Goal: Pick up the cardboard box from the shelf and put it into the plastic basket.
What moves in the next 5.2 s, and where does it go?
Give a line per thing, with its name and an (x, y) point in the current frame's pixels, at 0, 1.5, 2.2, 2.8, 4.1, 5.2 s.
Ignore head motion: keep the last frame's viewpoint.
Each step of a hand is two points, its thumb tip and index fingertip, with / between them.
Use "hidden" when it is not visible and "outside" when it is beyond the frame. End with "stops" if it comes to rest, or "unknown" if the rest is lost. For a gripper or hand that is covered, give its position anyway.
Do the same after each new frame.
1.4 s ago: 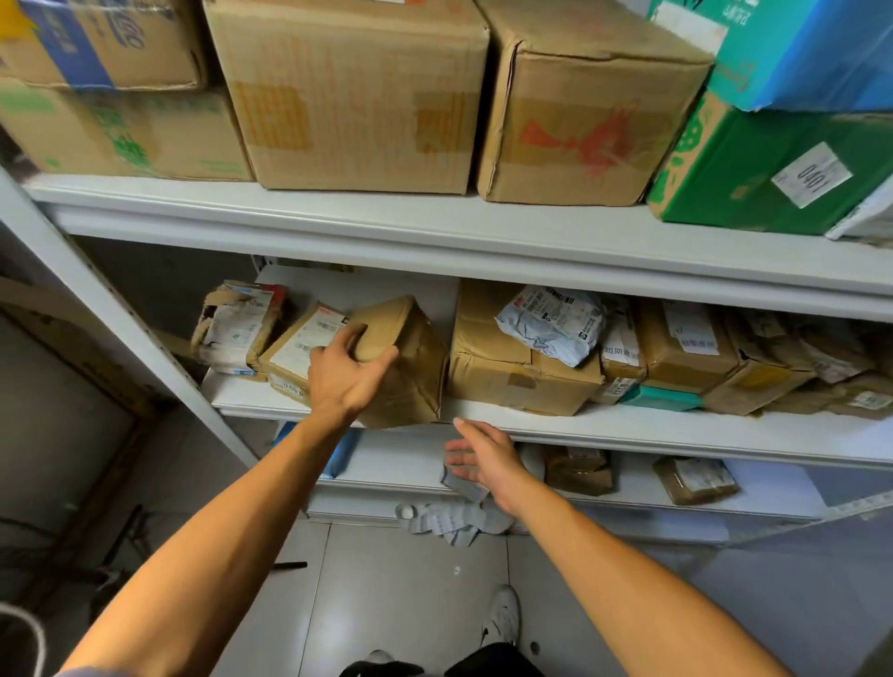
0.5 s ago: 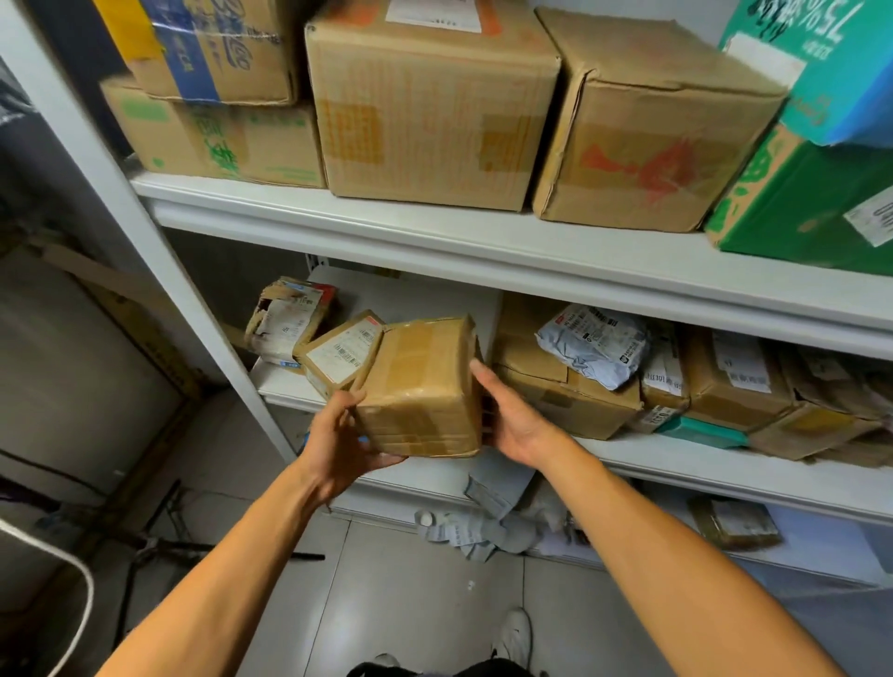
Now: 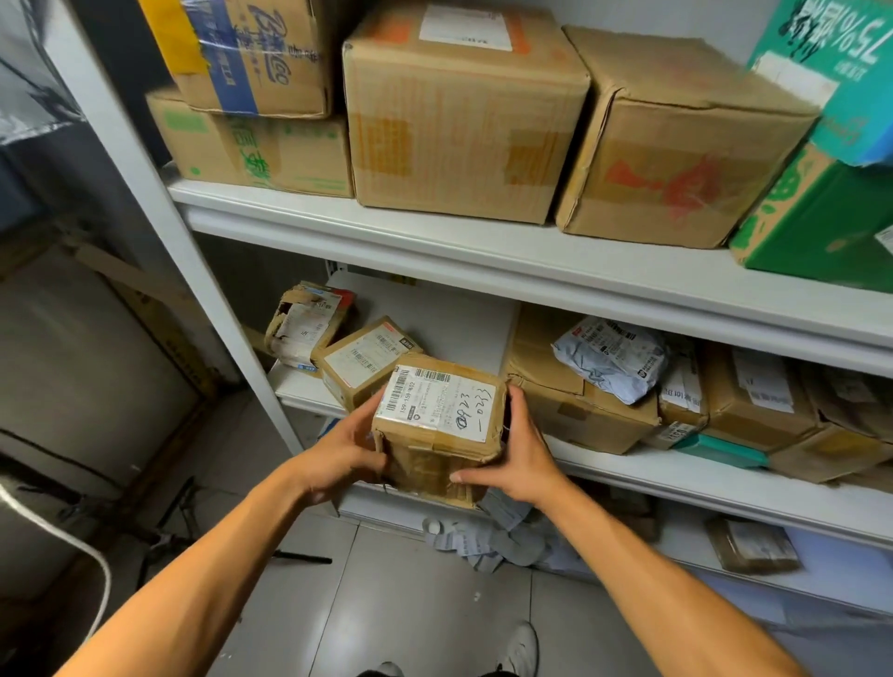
small taped cardboard box with handwriting: (440, 426) (449, 352) stops
pale blue plastic mailer bag: (611, 356) (611, 356) (608, 368) (531, 403) (354, 322) (352, 339)
large cardboard box with shipping label: (575, 391) (575, 391) (575, 391) (575, 391) (575, 391) (626, 418)
left hand: (388, 478)/(408, 392) (444, 373)/(456, 336) (583, 362)/(564, 341) (533, 378)/(522, 399) (334, 327)/(333, 315) (536, 422)/(513, 419)
right hand: (453, 478)/(491, 382) (466, 397)/(473, 369) (596, 404)/(614, 391) (563, 435)/(549, 424) (465, 441)/(466, 416) (663, 450)/(667, 466)

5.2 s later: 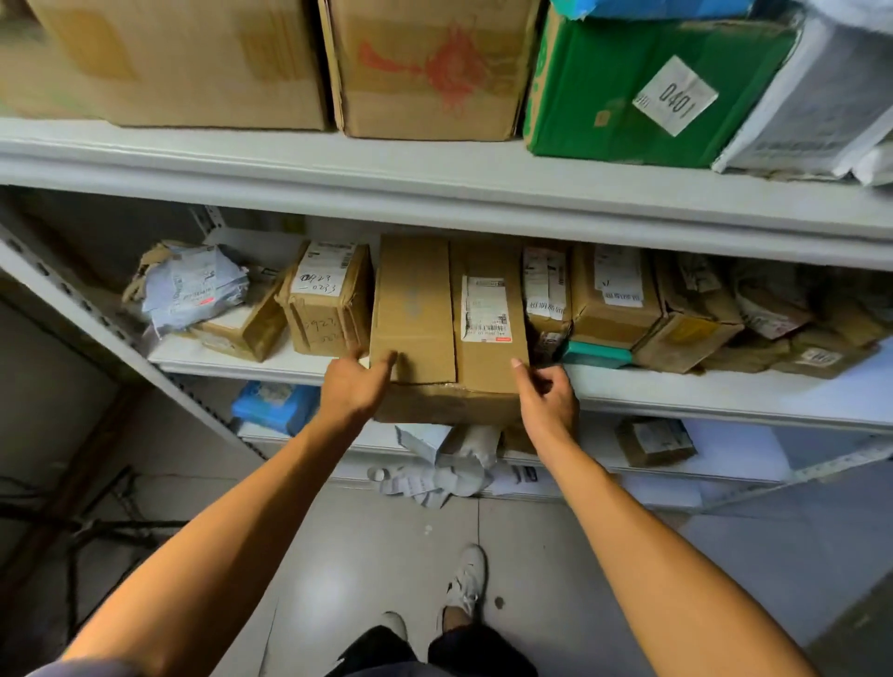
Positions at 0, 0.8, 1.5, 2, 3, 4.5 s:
large cardboard box with shipping label: (449, 328) (507, 433) (556, 517) (539, 568) (428, 602) (319, 595)
left hand: (392, 349)/(379, 351) (380, 409)/(393, 433) (431, 501)/(409, 516) (419, 522)/(383, 489) (323, 615)/(319, 591) (324, 606)/(259, 549)
right hand: (517, 359)/(527, 375) (549, 406)/(551, 391) (534, 441)/(547, 436) (526, 430)/(525, 408) (484, 450)/(464, 488) (389, 518)/(399, 487)

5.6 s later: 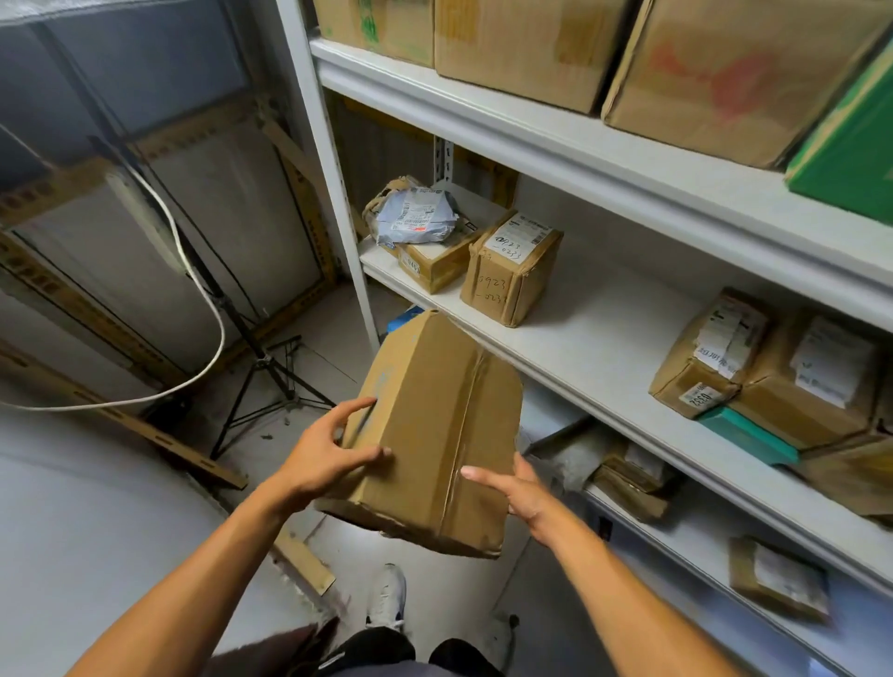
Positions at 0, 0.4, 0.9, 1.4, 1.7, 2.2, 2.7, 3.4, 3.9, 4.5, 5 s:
large cardboard box with shipping label: (433, 433) (420, 446) (424, 447) (456, 466) (446, 484) (434, 470) (410, 482) (396, 474) (363, 478) (397, 470) (437, 448)
left hand: (391, 448)/(380, 399) (342, 438)/(362, 448) (348, 475)/(363, 443) (415, 429)/(422, 434) (420, 455)/(425, 443) (408, 439)/(402, 438) (419, 443)/(382, 421) (407, 446)/(372, 393) (420, 466)/(373, 388) (366, 414)/(327, 388) (375, 386)/(358, 357)
right hand: (460, 469)/(483, 440) (504, 436)/(498, 438) (472, 491)/(504, 436) (443, 509)/(497, 437) (460, 465)/(480, 444) (437, 480)/(476, 423) (400, 489)/(441, 425) (394, 472)/(423, 443) (368, 529)/(405, 434) (458, 465)/(494, 435) (481, 447)/(493, 439)

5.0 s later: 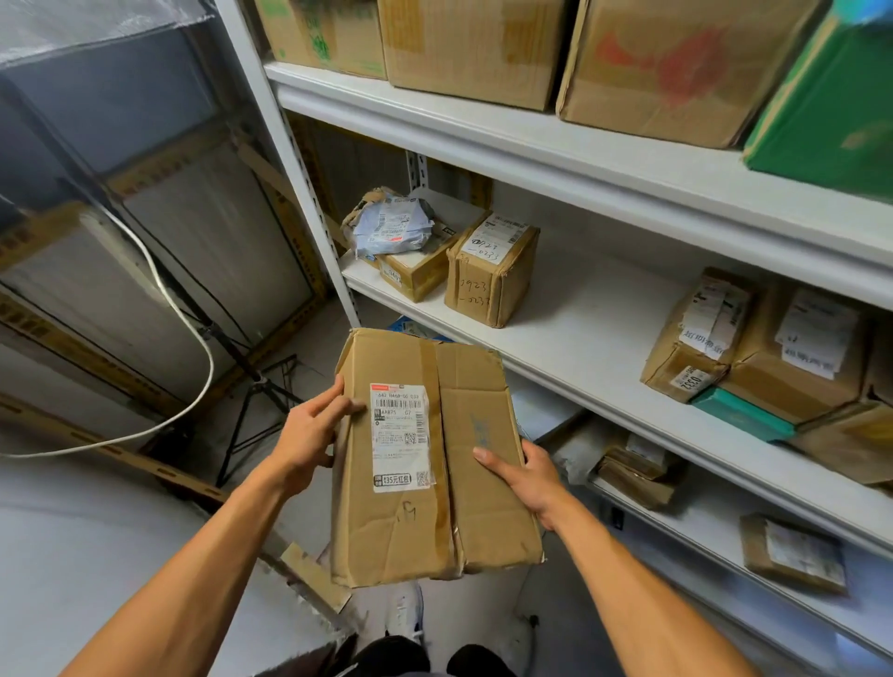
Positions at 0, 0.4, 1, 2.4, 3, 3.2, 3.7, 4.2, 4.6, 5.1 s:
large cardboard box with shipping label: (433, 458) (484, 428) (560, 388) (599, 305) stops
narrow cardboard box with white labels: (699, 335) (699, 335) (699, 335) (699, 335) (708, 340) (709, 346) (695, 389) (670, 421) (694, 490) outside
left hand: (361, 402)/(346, 374) (422, 355)/(421, 349) (506, 441)/(553, 338) (704, 370)/(691, 322) (746, 372)/(677, 302) (740, 388)/(675, 309) (733, 444)/(657, 352) (688, 487)/(635, 410) (682, 483)/(662, 466) outside
right hand: (475, 453)/(488, 443) (530, 437)/(544, 430) (609, 399)/(642, 401) (690, 405)/(727, 374) (681, 402)/(708, 380) (694, 420)/(714, 395) (724, 417)/(708, 423) (683, 447)/(666, 443) (715, 533)/(708, 501) outside

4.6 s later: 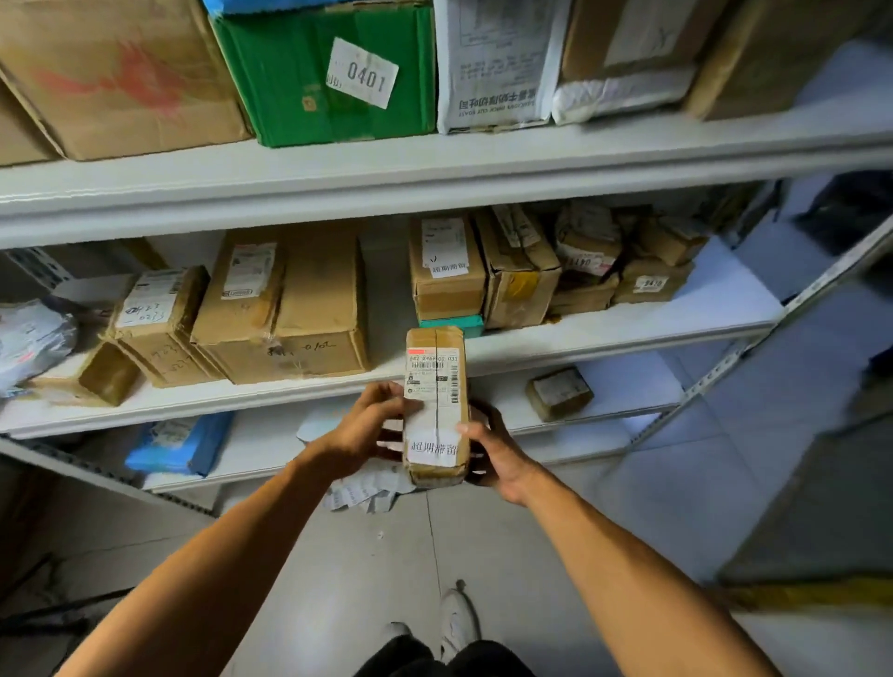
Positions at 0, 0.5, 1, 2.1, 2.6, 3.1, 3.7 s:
narrow cardboard box with white labels: (435, 405) (636, 434) outside outside hidden hidden hidden
left hand: (415, 407)/(405, 403) (617, 419)/(626, 402) outside outside unknown
right hand: (449, 427)/(451, 406) (645, 467)/(649, 441) outside outside unknown

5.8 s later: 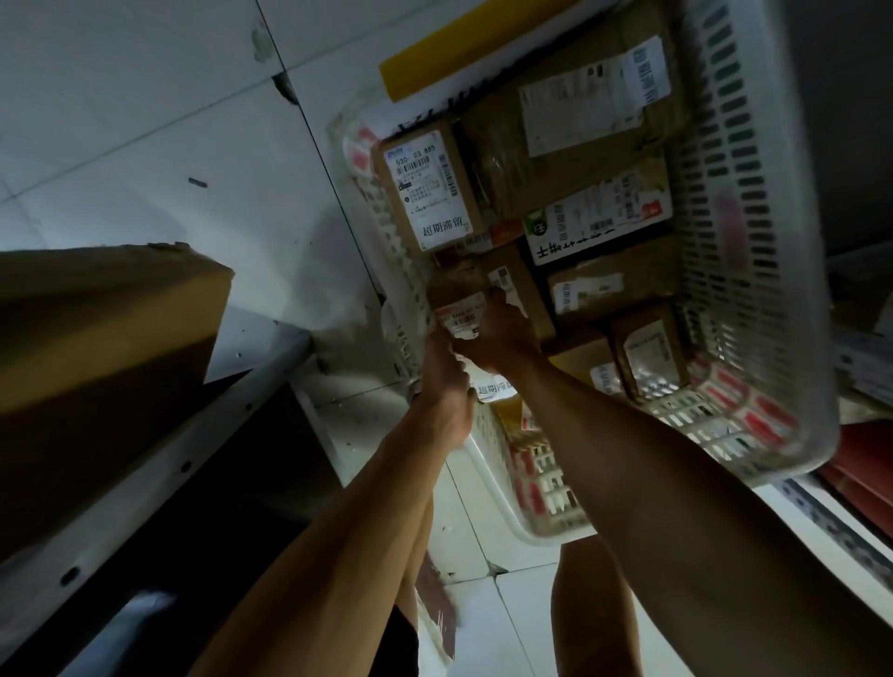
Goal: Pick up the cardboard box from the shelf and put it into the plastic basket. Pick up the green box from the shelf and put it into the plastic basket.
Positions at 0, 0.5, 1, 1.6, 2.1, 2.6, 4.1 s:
narrow cardboard box with white labels: hidden (476, 350) outside hidden hidden hidden hidden

